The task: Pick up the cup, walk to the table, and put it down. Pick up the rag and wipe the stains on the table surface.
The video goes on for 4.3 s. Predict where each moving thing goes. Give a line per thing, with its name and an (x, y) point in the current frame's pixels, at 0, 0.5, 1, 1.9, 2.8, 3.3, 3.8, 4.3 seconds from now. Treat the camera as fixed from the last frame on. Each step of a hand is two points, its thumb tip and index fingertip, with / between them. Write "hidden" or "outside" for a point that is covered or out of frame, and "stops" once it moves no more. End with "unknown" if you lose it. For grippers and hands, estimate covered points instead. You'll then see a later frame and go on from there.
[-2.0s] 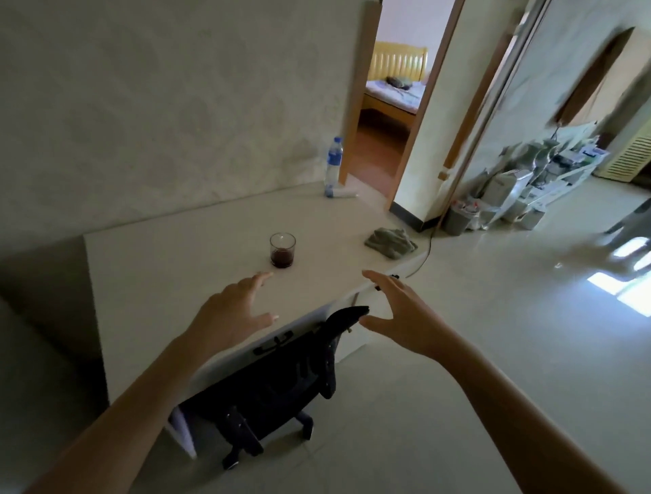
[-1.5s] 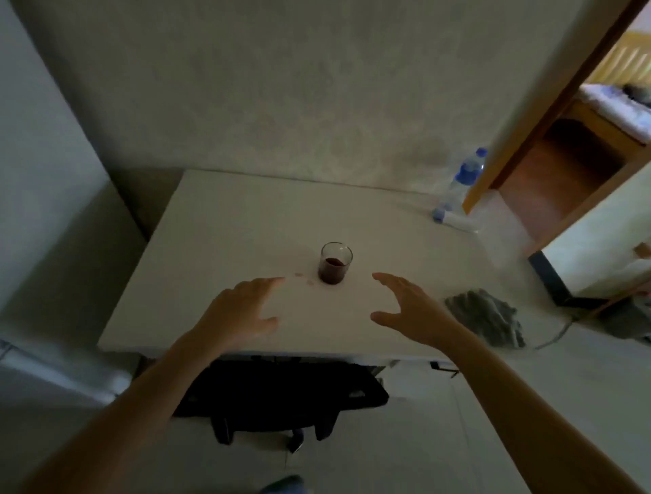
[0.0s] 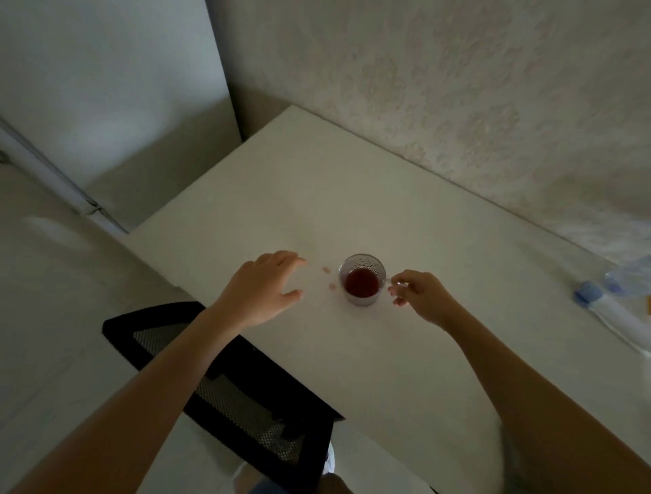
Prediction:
clear glass mug with red drink: (362, 280) (229, 260) hidden hidden hidden hidden hidden hidden
left hand: (303, 286)/(305, 254) (114, 312)/(115, 261) unknown
right hand: (393, 289)/(391, 288) (293, 251)/(285, 258) outside unknown

